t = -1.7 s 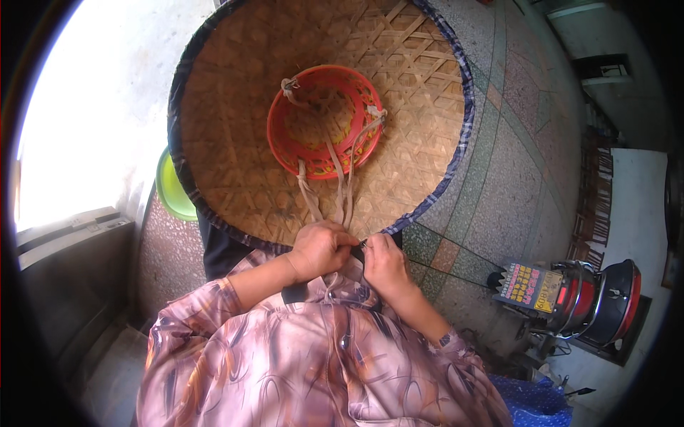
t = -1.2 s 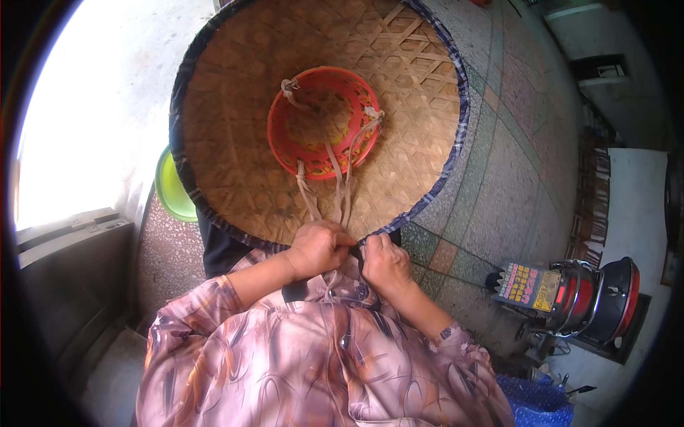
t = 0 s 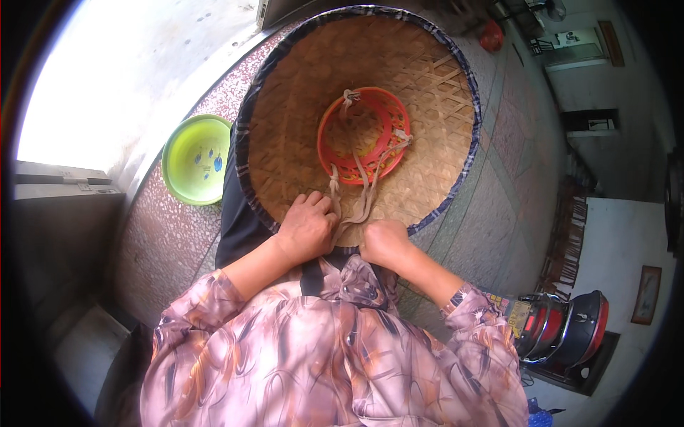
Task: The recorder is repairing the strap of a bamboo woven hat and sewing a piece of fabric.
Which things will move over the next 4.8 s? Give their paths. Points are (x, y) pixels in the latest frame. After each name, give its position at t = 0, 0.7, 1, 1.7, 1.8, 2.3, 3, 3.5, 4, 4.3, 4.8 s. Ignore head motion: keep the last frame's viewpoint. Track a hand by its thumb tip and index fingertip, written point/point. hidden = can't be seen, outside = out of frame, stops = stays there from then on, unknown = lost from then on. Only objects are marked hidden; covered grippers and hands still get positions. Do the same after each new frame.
left hand: (330, 229)/(332, 224) (353, 249)/(358, 247) (352, 247)/(358, 244) (346, 252)/(355, 246) (345, 252)/(356, 247) (346, 251)/(354, 247) (345, 250)/(354, 246) (343, 249)/(353, 247) (341, 249)/(353, 247) (334, 256)/(346, 252) (300, 248)/(309, 237)
right hand: (369, 245)/(372, 242) (372, 203)/(370, 205) (370, 216)/(370, 215) (379, 256)/(377, 255) (378, 256)/(377, 254) (375, 256)/(375, 255) (369, 257)/(369, 253) (375, 259)/(374, 256) (371, 243)/(373, 239) (358, 248)/(359, 246) (356, 245)/(363, 241)

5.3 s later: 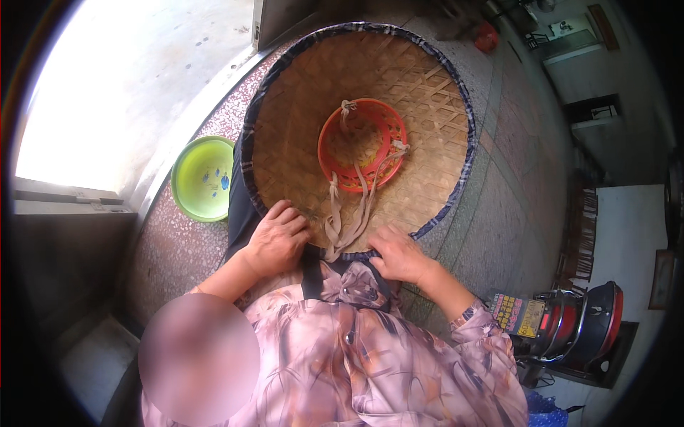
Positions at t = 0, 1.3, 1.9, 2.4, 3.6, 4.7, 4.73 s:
woven bamboo hat with red headpiece and strap: (360, 143) (363, 132) (369, 135) (364, 141) (395, 121) (401, 141) (402, 141)
left hand: (299, 246)/(311, 236) (322, 228)/(315, 183) (339, 252)/(349, 244) (301, 262)/(297, 256) (368, 231)/(354, 205) (342, 225)/(345, 222) (344, 226)/(347, 223)
right hand: (376, 255)/(375, 247) (352, 207)/(350, 196) (363, 217)/(361, 216) (365, 233)/(365, 234) (370, 229)/(372, 227) (360, 234)/(359, 236) (360, 235)/(361, 236)

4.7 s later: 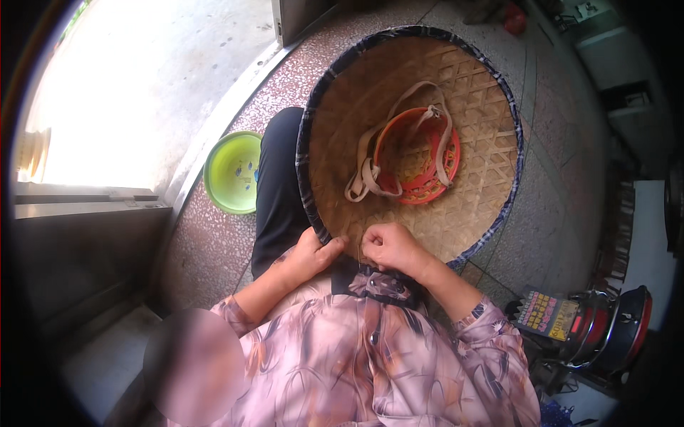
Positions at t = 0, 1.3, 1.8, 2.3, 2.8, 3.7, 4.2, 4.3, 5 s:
woven bamboo hat with red headpiece and strap: (413, 152) (473, 173) (443, 155) (393, 141) stops
sewing needle with thread: (360, 255) hidden hidden (352, 199) (353, 210) hidden hidden hidden hidden
left hand: (345, 240)/(350, 236) (389, 264)/(380, 220) (357, 224)/(360, 224) (341, 238)/(344, 227) (333, 241)/(339, 235) (331, 241)/(334, 233) (330, 239)/(335, 231) (330, 240)/(336, 232) (333, 243)/(338, 233)
right hand: (365, 248)/(366, 248) (390, 260)/(387, 262) (374, 229)/(373, 235) (361, 197)/(358, 196) (362, 205)/(358, 203) (364, 238)/(360, 236) (357, 237)/(353, 233) (358, 236)/(355, 233) (365, 245)/(359, 237)

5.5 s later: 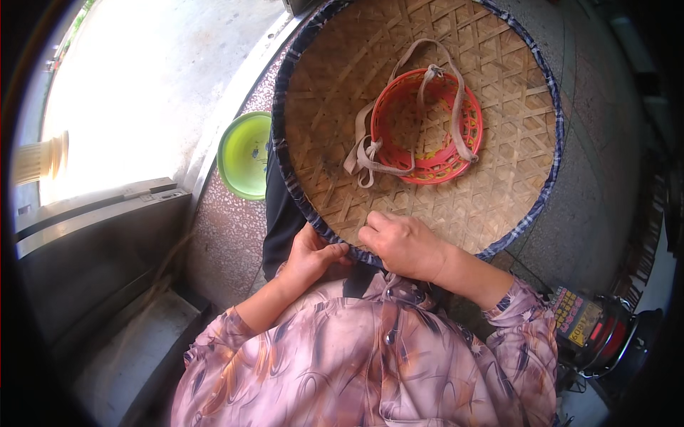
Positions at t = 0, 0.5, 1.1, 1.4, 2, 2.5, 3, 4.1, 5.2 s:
left hand: (345, 246)/(341, 218) (341, 244)/(340, 212) (342, 248)/(345, 214) (344, 251)/(347, 220) (344, 252)/(347, 221) (345, 252)/(347, 222) (344, 252)/(348, 222) (347, 253)/(350, 222) (352, 259)/(352, 226)
right hand: (377, 244)/(376, 241) (373, 243)/(373, 240) (374, 246)/(374, 242) (374, 245)/(376, 241) (371, 247)/(376, 241) (372, 246)/(376, 244) (371, 246)/(374, 242) (355, 223)/(352, 221) (356, 233)/(353, 229)

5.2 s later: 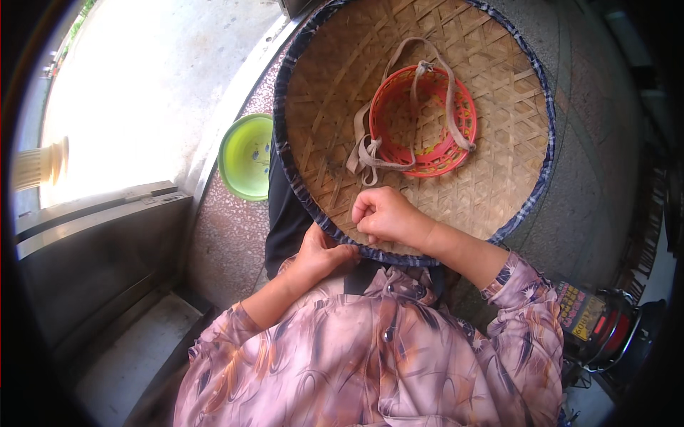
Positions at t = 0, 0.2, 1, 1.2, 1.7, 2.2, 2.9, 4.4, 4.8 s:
right hand: (359, 225)/(356, 221) (357, 227)/(357, 224) (358, 224)/(360, 229) (357, 224)/(360, 229) (364, 223)/(363, 229) (365, 225)/(363, 230) (364, 227)/(364, 235) (368, 233)/(366, 239) (362, 225)/(363, 232)

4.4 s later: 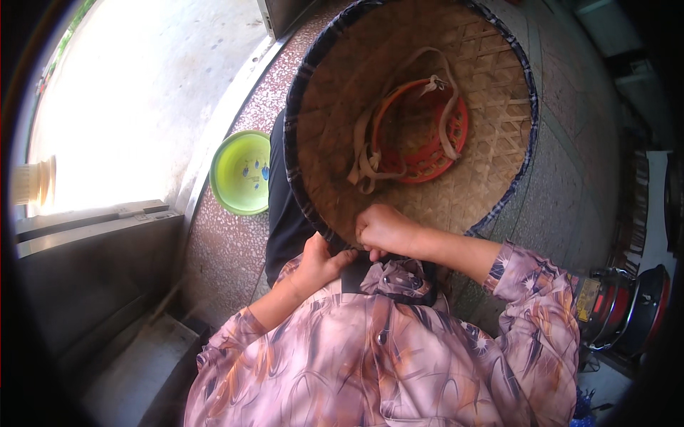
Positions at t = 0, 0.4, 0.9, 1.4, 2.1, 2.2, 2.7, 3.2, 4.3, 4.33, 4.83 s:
woven bamboo hat with red headpiece and strap: (413, 128) (404, 135) (405, 135) (406, 137) (404, 164) (403, 168) (397, 187) (401, 170) (405, 156) stops
sewing needle with thread: hidden (359, 238) (361, 241) (358, 255) hidden hidden hidden hidden hidden hidden hidden
left hand: (354, 254)/(351, 229) (353, 252)/(349, 219) (353, 253)/(355, 230) (354, 253)/(353, 231) (348, 245)/(355, 242) (350, 248)/(356, 247) (352, 254)/(365, 255) (354, 259)/(363, 264) (356, 259)/(352, 277) stops
right hand: (365, 238)/(363, 244) (359, 231)/(360, 237) (363, 231)/(367, 237) (365, 240)/(368, 242) (369, 282)/(368, 274) (371, 286)/(370, 280) (405, 316)/(406, 311) (379, 296)/(388, 267) (383, 272)/(373, 275) (383, 272)/(373, 276) (397, 289)/(388, 293)

